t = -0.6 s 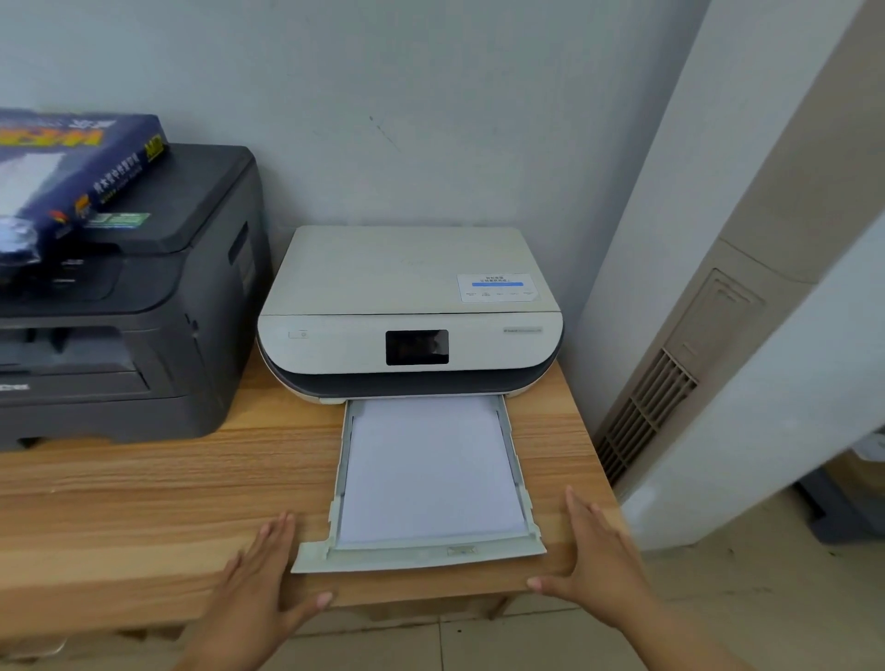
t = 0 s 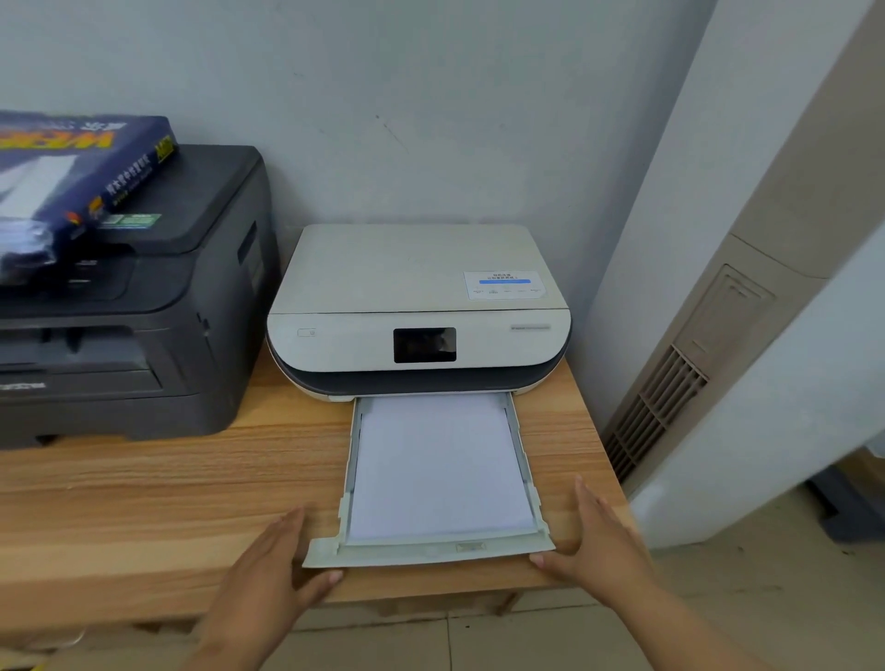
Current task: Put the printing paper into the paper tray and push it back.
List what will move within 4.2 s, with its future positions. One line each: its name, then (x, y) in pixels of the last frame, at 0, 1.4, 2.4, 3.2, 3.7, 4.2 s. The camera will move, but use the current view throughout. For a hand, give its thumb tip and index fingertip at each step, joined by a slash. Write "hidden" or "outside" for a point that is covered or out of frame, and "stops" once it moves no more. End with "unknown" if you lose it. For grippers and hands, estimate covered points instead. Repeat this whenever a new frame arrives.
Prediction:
white printer paper tray with paper: (436, 480) (434, 440) (431, 405) (429, 397) (429, 395) (426, 391)
left hand: (344, 570)/(307, 496) (354, 493)/(291, 420) (360, 436)/(317, 343) (361, 420)/(346, 323) (362, 413)/(348, 323) (362, 402)/(347, 311)
right hand: (527, 549)/(582, 465) (515, 478)/(580, 399) (497, 429)/(520, 329) (505, 412)/(490, 318) (505, 409)/(483, 318) (493, 402)/(493, 303)

